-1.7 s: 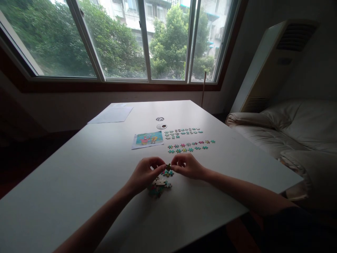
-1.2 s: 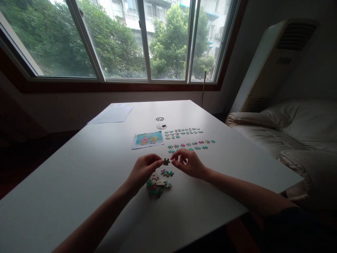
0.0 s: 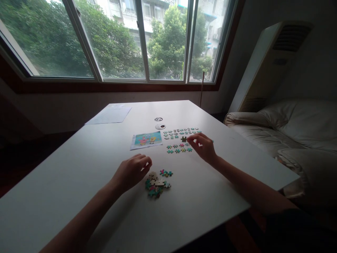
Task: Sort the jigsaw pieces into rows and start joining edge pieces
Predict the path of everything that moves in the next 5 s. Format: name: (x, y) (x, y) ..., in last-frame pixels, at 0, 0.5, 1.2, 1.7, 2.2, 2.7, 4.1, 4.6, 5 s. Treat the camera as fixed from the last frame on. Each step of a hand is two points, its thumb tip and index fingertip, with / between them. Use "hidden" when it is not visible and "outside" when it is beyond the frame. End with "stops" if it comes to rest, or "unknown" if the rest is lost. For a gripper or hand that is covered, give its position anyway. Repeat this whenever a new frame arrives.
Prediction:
teal green jigsaw piece: (169, 174) (169, 174) (169, 174) (169, 174) (168, 175) (167, 174) (174, 149) (178, 145) (177, 146)
left hand: (149, 165)/(149, 167) (149, 166)/(149, 169) (147, 168)/(148, 171) (159, 171)/(164, 171) (158, 171)/(162, 173) (160, 173)/(164, 174) (157, 164)/(157, 166) (160, 169)/(158, 169) (160, 169)/(159, 169)
right hand: (190, 142)/(189, 141) (186, 138)/(186, 137) (183, 136)/(184, 136) (174, 159)/(173, 157) (172, 176)/(170, 174) (170, 177)/(169, 173) (181, 152)/(179, 151) (185, 148)/(183, 147) (184, 149)/(183, 148)

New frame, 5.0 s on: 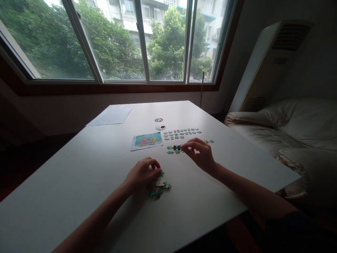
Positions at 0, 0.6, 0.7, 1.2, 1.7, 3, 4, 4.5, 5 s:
teal green jigsaw piece: (177, 148) (206, 143) (206, 143) (211, 147) hidden (211, 147) stops
pink and teal jigsaw piece: (161, 173) (160, 171) (160, 172) (157, 170) (157, 169) (164, 170) (166, 167) (167, 165) (168, 160)
left hand: (160, 170)/(160, 170) (158, 168)/(159, 169) (158, 169)/(159, 169) (154, 166)/(156, 166) (153, 168)/(160, 166) (160, 170)/(165, 169) (164, 168)/(164, 168) (167, 166)/(166, 166) (163, 164)/(162, 159)
right hand: (184, 150)/(183, 149) (206, 143)/(207, 143) (210, 144)/(210, 144) (214, 148)/(213, 147) (199, 147)/(199, 148) (169, 173)/(165, 171) (171, 169)/(170, 169) (172, 166)/(171, 165) (175, 160)/(173, 160)

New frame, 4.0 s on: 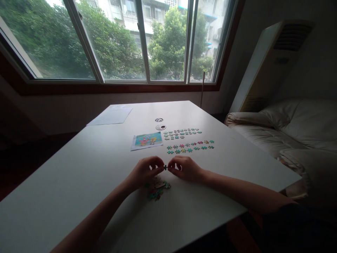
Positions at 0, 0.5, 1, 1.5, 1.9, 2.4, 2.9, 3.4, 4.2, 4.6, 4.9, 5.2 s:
pink and teal jigsaw piece: (165, 167) (166, 165) (168, 160) (179, 147) (172, 153) (171, 157) stops
turquoise edge jigsaw piece: hidden hidden hidden hidden hidden (156, 178) (157, 176) (161, 170) (166, 169) (178, 148) (182, 143) (183, 142)
left hand: (163, 168)/(163, 168) (166, 166)/(165, 166) (162, 163)/(162, 158) (154, 163)/(153, 163) (155, 164)/(154, 164) (155, 168)/(155, 168) (157, 179)/(160, 177) (162, 169)/(159, 169) (163, 172)/(162, 173) (153, 166)/(154, 167) (152, 168)/(153, 169) (152, 169)/(153, 170)
right hand: (171, 169)/(169, 169) (172, 166)/(170, 165) (174, 160)/(173, 160) (185, 149)/(183, 148) (177, 153)/(177, 154) (176, 157)/(176, 158) (176, 163)/(174, 163) (170, 172)/(169, 171) (170, 170)/(170, 168) (184, 149)/(183, 148) (188, 145)/(187, 144) (189, 145)/(187, 144)

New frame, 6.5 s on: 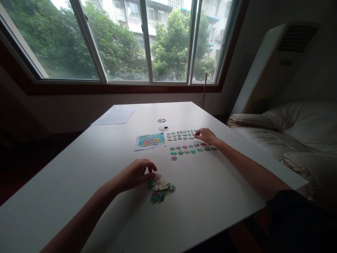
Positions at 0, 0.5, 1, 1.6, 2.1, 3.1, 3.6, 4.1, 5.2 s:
pink and blue jigsaw piece: (157, 176) (159, 174) (164, 171) (171, 171) (172, 167) (196, 139) (184, 158) stops
teal jigsaw piece: (151, 185) (151, 185) (151, 185) (151, 185) (151, 185) (151, 185) (151, 185) (153, 184) (152, 178)
left hand: (155, 174)/(156, 174) (157, 174)/(159, 174) (161, 172)/(161, 174) (167, 171)/(168, 173) (169, 173)/(171, 164) (155, 169)/(157, 171) (154, 169)/(156, 171) (152, 185)/(154, 180) (152, 178)/(150, 179)
right hand: (195, 137)/(195, 137) (181, 168)/(179, 168) (176, 173)/(175, 172) (175, 171)/(175, 172) (177, 168)/(176, 167) (201, 139)/(200, 139) (188, 158)/(188, 158) (189, 157)/(189, 158) (183, 171)/(181, 172)

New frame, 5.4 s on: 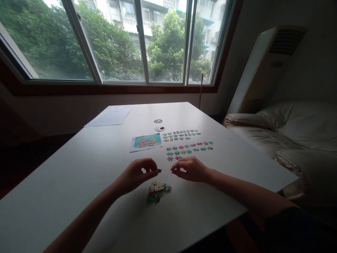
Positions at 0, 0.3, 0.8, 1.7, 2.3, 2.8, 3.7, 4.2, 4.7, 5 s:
teal jigsaw piece: (159, 171) (165, 173) (167, 174) (184, 144) (186, 155) (187, 157) hidden hidden hidden (187, 158)
yellow-green jigsaw piece: hidden hidden hidden (154, 182) (152, 178) (151, 175) (161, 166) (167, 164) (170, 158) (186, 139)
left hand: (158, 172)/(155, 173) (165, 175)/(163, 175) (167, 176)/(165, 177) (154, 179)/(153, 179) (152, 178)/(151, 177) (151, 176)/(151, 175) (159, 166)/(158, 166) (164, 167)/(162, 166) (163, 168)/(162, 164) (156, 171)/(157, 171)
right hand: (175, 173)/(173, 172) (171, 175)/(170, 172) (172, 175)/(170, 173) (190, 145)/(187, 144) (191, 155)/(190, 155) (194, 157)/(192, 157) (175, 169)/(172, 168) (172, 167)/(171, 166) (178, 159)/(175, 159) (193, 141)/(191, 141)

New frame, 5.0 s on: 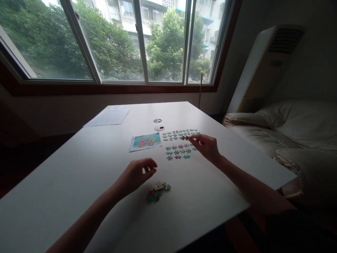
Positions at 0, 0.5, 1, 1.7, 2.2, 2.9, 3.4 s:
yellow-green jigsaw piece: (185, 138) (188, 145) (194, 155) hidden hidden (195, 156) (195, 156)
green jigsaw piece: (160, 185) (160, 185) (160, 185) (159, 183) (162, 172) (165, 165) (166, 164)
left hand: (155, 170)/(155, 170) (151, 174)/(153, 175) (151, 178)/(152, 180) (160, 190)/(162, 184) (162, 176)/(163, 173) (164, 170)/(163, 164) (164, 170)/(163, 165)
right hand: (192, 140)/(190, 140) (192, 146)/(192, 146) (199, 155)/(199, 155) (186, 161)/(185, 162) (177, 168)/(175, 167) (169, 171)/(169, 166) (170, 169)/(169, 161)

